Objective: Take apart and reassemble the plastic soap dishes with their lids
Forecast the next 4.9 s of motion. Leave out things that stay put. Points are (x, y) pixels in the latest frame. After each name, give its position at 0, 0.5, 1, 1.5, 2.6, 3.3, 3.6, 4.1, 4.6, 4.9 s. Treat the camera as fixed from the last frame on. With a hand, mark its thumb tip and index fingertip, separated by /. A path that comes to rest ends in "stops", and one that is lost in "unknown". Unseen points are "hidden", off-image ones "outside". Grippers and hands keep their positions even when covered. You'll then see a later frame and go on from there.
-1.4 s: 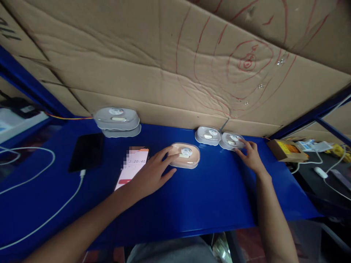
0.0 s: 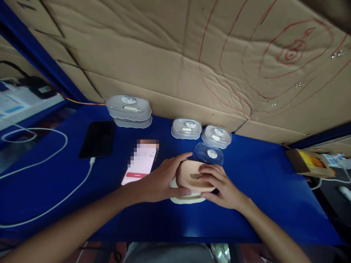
peach soap dish tray: (195, 176) (206, 171) (197, 179) (190, 169) (191, 170) (217, 169) (248, 153) (228, 141) (220, 135) (220, 135)
gray soap dish tray: (186, 129) (186, 129) (186, 129) (186, 129) (186, 129) (186, 129) (189, 129) (190, 162) (199, 181) (192, 192)
clear lid with sticker: (209, 154) (209, 154) (209, 154) (209, 153) (195, 169) (218, 167) (249, 150) (229, 140) (221, 133) (221, 133)
clear lid with sticker: (187, 127) (187, 127) (187, 127) (187, 127) (187, 127) (187, 127) (189, 127) (191, 161) (202, 179) (210, 161)
cream soap dish base: (186, 194) (183, 186) (187, 175) (190, 170) hidden hidden hidden hidden hidden hidden
left hand: (192, 194)/(192, 153) (179, 191)/(183, 173) (185, 158)/(200, 165) (180, 162)/(186, 157) (187, 161)/(193, 157) (185, 166)/(187, 150) (188, 142)/(192, 127) (183, 173)/(191, 160) (187, 195)/(195, 160) (179, 207)/(193, 167)
right hand: (201, 199)/(197, 181) (211, 193)/(211, 175) (205, 193)/(199, 180) (211, 175)/(215, 154) (203, 188)/(204, 165) (226, 182)/(224, 163) (251, 161)/(254, 150) (234, 154)/(235, 139) (203, 199)/(198, 173) (208, 173)/(209, 154)

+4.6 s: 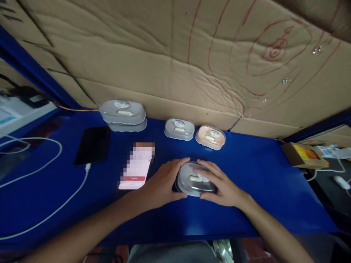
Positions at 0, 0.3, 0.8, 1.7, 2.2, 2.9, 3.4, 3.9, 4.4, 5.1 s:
gray soap dish tray: (179, 129) (179, 129) (179, 129) (179, 129) (179, 129) (179, 129) (179, 129) (179, 129) (179, 129) (187, 164)
gray soap dish tray: (196, 180) (190, 190) (195, 174) (216, 153) (193, 173) (183, 162) (188, 170) (190, 171) (216, 164) (234, 138)
clear lid with sticker: (179, 127) (179, 127) (179, 127) (179, 127) (179, 127) (179, 127) (179, 127) (179, 127) (179, 127) (187, 162)
clear lid with sticker: (197, 178) (205, 159) (211, 153) (211, 153) (211, 153) (211, 152) (192, 167) (194, 169) (218, 162) (235, 136)
cream soap dish base: hidden hidden (190, 194) (176, 155) (186, 170) (183, 161) hidden hidden hidden hidden
left hand: (185, 194)/(191, 160) (178, 207)/(190, 167) (190, 198)/(186, 158) (171, 152)/(173, 147) (180, 160)/(192, 160) (173, 155)/(179, 152) (180, 161)/(190, 159) (180, 162)/(191, 161) (185, 156)/(188, 137) (181, 174)/(186, 166)
right hand: (201, 198)/(194, 172) (205, 172)/(205, 153) (201, 192)/(199, 179) (214, 168)/(219, 159) (198, 187)/(194, 175) (203, 172)/(208, 151) (203, 181)/(199, 165) (199, 189)/(196, 173) (220, 175)/(214, 162) (238, 147)/(238, 135)

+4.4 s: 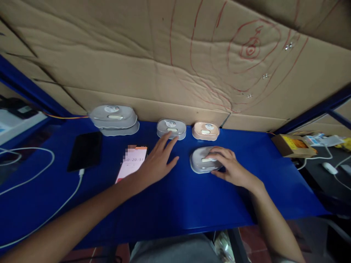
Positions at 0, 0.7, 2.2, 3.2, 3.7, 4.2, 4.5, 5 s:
gray soap dish tray: (171, 129) (179, 162) (187, 167) (184, 182) (183, 166) (170, 158) (178, 162) (180, 162)
gray soap dish tray: (207, 160) (225, 134) (210, 132) stops
clear lid with sticker: (171, 127) (179, 160) (198, 146) (198, 146) (198, 146) (198, 147) (192, 154) (183, 161)
clear lid with sticker: (208, 158) (225, 132) (211, 130) stops
cream soap dish base: hidden hidden (182, 181) (165, 150) (180, 166) (171, 158) hidden hidden
left hand: (177, 155)/(179, 136) (174, 172)/(178, 164) (180, 188)/(177, 156) (157, 145)/(161, 139) (177, 168)/(179, 156) (161, 150)/(167, 148) (169, 157)/(177, 151) (167, 156)/(180, 153)
right hand: (213, 170)/(206, 158) (230, 142)/(229, 131) (193, 183)/(192, 171) (190, 202)/(186, 185) (189, 181)/(182, 170) (201, 159)/(200, 144) (201, 166)/(197, 150) (193, 180)/(184, 171)

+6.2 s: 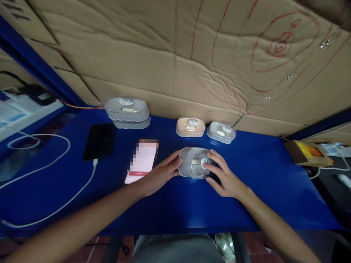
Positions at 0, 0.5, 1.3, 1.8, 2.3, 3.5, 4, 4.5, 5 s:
peach soap dish tray: (190, 127) (190, 127) (190, 127) (192, 149) (197, 166) (206, 163) (206, 166) (196, 171) (189, 165)
gray soap dish tray: (195, 163) (195, 163) (225, 155) (246, 140) (229, 135) stops
clear lid with sticker: (191, 125) (191, 125) (191, 125) (193, 147) (198, 164) (212, 146) (212, 146) (212, 146) (209, 148)
clear lid with sticker: (199, 162) (199, 162) (226, 153) (247, 138) (229, 133) stops
cream soap dish base: hidden hidden hidden hidden hidden (185, 187) (185, 164) (197, 169) (190, 166)
left hand: (184, 157)/(191, 151) (183, 156)/(192, 152) (189, 143)/(191, 127) (185, 159)/(190, 148) (188, 181)/(195, 156) (179, 187)/(182, 171) (183, 151)/(191, 150) (192, 169)/(198, 158) (181, 153)/(188, 153)
right hand: (208, 178)/(202, 166) (206, 179)/(204, 163) (229, 167)/(228, 153) (250, 145)/(249, 136) (205, 184)/(202, 158) (210, 180)/(210, 167) (210, 184)/(208, 169) (202, 189)/(197, 171) (216, 160)/(214, 145)

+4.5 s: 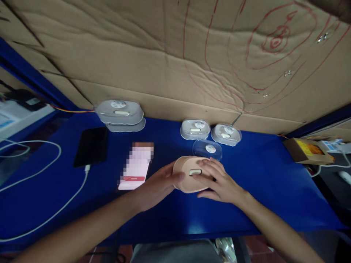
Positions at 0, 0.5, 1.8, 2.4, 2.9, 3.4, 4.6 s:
peach soap dish tray: (192, 175) (186, 168) (189, 166) (188, 165) (188, 167) (216, 165) (230, 134)
gray soap dish tray: (195, 130) (195, 130) (195, 130) (195, 130) (195, 130) (195, 130) (193, 164)
clear lid with sticker: (208, 150) (205, 149) (193, 167) (191, 165) (192, 165) (218, 163) (231, 132)
clear lid with sticker: (196, 128) (196, 128) (196, 128) (196, 128) (196, 128) (196, 128) (194, 162)
cream soap dish base: (193, 173) (187, 169) hidden hidden hidden hidden hidden
left hand: (187, 173)/(194, 160) (176, 156)/(185, 155) (177, 161)/(186, 150) (176, 158)/(185, 150) (177, 156)/(186, 152) (189, 148)/(193, 132) (183, 176)/(185, 154)
right hand: (199, 193)/(193, 174) (214, 162)/(211, 146) (203, 179)/(198, 172) (202, 182)/(196, 171) (200, 183)/(196, 167) (223, 177)/(217, 163) (214, 161)/(213, 143)

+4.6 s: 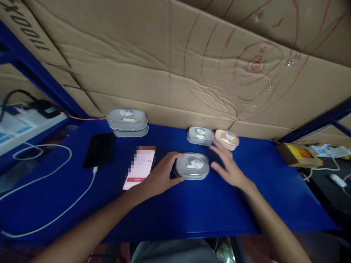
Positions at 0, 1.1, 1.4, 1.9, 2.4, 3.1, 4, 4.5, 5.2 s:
gray soap dish tray: (200, 136) (200, 136) (200, 136) (200, 136) (200, 136) (200, 136) (200, 136) (198, 141) (193, 167)
gray soap dish tray: (192, 167) (197, 169) (200, 166) (192, 171) (189, 172) (185, 166) (211, 163) (215, 152) (220, 138)
clear lid with sticker: (201, 134) (201, 134) (201, 134) (201, 134) (201, 134) (201, 134) (201, 134) (198, 138) (194, 165)
clear lid with sticker: (192, 164) (205, 151) (205, 151) (205, 151) (205, 151) (189, 164) (212, 161) (216, 150) (221, 136)
cream soap dish base: hidden (185, 192) (186, 183) (182, 170) hidden hidden hidden hidden hidden
left hand: (183, 178)/(184, 157) (180, 196)/(181, 175) (185, 175)/(183, 169) (180, 164)/(187, 159) (185, 172)/(189, 160) (176, 161)/(185, 155) (189, 167)/(192, 151) (190, 147)/(194, 137) (185, 180)/(190, 156)
right hand: (211, 163)/(209, 146) (198, 184)/(198, 172) (202, 186)/(201, 167) (193, 189)/(186, 174) (192, 192)/(184, 176) (199, 181)/(195, 165) (218, 174)/(213, 161) unknown

